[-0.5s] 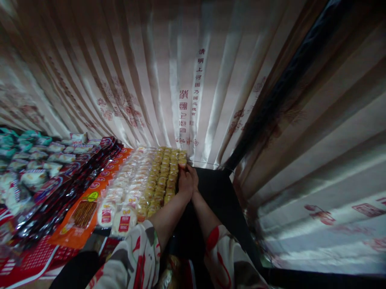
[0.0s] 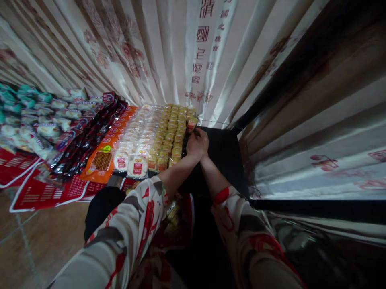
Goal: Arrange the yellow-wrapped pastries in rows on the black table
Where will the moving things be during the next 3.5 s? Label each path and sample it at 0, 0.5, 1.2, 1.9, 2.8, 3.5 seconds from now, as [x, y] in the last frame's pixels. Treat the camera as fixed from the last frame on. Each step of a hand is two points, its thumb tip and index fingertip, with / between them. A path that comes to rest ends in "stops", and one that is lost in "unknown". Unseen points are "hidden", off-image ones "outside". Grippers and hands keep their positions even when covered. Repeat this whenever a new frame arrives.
yellow-wrapped pastry: hidden hidden hidden [171, 214] [204, 184] [216, 162]

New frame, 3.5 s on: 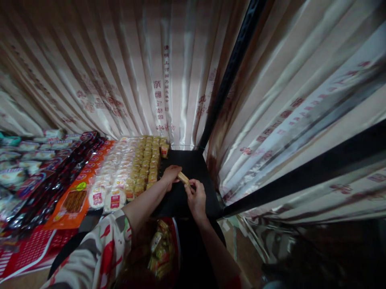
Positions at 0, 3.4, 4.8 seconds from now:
yellow-wrapped pastry: [183, 178] [164, 155] [164, 155]
left hand: [181, 168]/[182, 168] [167, 179]/[169, 174] [150, 249]/[154, 236]
right hand: [187, 185]/[188, 184] [169, 170]/[168, 164] [157, 243]/[153, 237]

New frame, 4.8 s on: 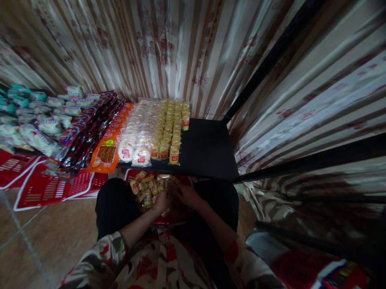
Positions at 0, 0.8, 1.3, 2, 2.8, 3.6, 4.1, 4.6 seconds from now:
yellow-wrapped pastry: hidden [195, 161] [193, 135] [188, 128] [187, 127] stops
left hand: [171, 197]/[173, 189] [195, 165]/[196, 160] [196, 148]/[193, 140] [190, 134]/[187, 130] [198, 127]/[197, 120] [193, 141]/[193, 137] [170, 198]/[173, 193] [164, 206]/[167, 205]
right hand: [177, 193]/[174, 189] [198, 165]/[196, 157] [195, 138]/[196, 134] [189, 128]/[189, 125] [190, 131]/[187, 128] [193, 140]/[193, 133] [174, 190]/[169, 188] [171, 205]/[168, 209]

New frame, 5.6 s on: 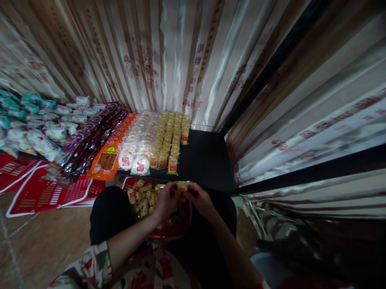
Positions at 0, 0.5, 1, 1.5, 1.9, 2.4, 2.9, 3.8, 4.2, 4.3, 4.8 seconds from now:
yellow-wrapped pastry: [182, 186] [195, 156] [187, 141] [185, 141] stops
left hand: [179, 191]/[179, 188] [193, 167]/[192, 157] [191, 151]/[189, 145] [187, 149]/[187, 145] [187, 150]/[186, 144] [189, 151]/[187, 146] [185, 179]/[190, 171] [168, 208]/[172, 199] [168, 208]/[170, 203] [168, 207]/[169, 204] [171, 199]/[171, 191]
right hand: [184, 193]/[183, 186] [195, 158]/[197, 154] [188, 143]/[188, 139] [187, 145]/[187, 137] [186, 145]/[184, 137] [186, 148]/[186, 140] [187, 170]/[184, 163] [170, 199]/[165, 194] [171, 200]/[166, 197] [171, 199]/[166, 197] [175, 199]/[173, 188]

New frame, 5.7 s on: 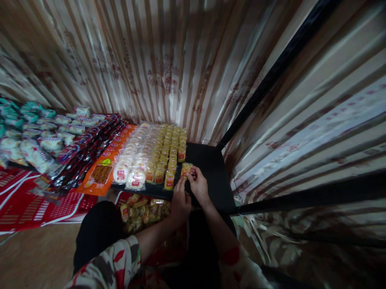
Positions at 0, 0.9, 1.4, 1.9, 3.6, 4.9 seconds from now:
yellow-wrapped pastry: [187, 170] [181, 157] stops
yellow-wrapped pastry: hidden hidden hidden hidden [176, 222] [183, 165]
left hand: [187, 193]/[186, 179] [184, 171]/[182, 165] [184, 171]/[182, 164] [185, 181]/[184, 171] [176, 229]/[177, 224] [187, 184]/[185, 173]
right hand: [188, 173]/[189, 168] [183, 164]/[183, 156] [183, 165]/[184, 157] [184, 168]/[188, 160] [179, 218]/[174, 221] [185, 168]/[185, 163]

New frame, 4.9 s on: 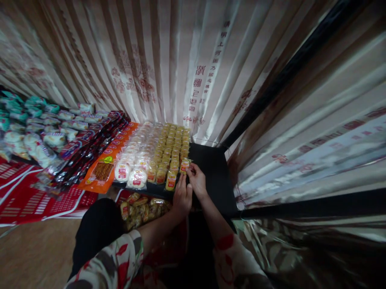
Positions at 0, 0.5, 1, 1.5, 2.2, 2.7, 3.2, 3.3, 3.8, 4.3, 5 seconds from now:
yellow-wrapped pastry: hidden hidden hidden hidden hidden hidden [144, 218] [149, 216] [166, 210] [187, 186] [182, 167]
left hand: [189, 185]/[187, 174] [187, 180]/[184, 170] [188, 180]/[184, 171] [186, 192]/[188, 183] [136, 219]/[139, 213] [137, 225]/[138, 222] unknown
right hand: [187, 168]/[187, 164] [184, 167]/[185, 161] [184, 167]/[184, 159] [188, 174]/[189, 169] [149, 221]/[144, 218] [142, 226]/[136, 220] [154, 221]/[150, 213] [157, 221]/[154, 214] [176, 221]/[169, 205] [186, 191]/[186, 184] [184, 177]/[185, 167]

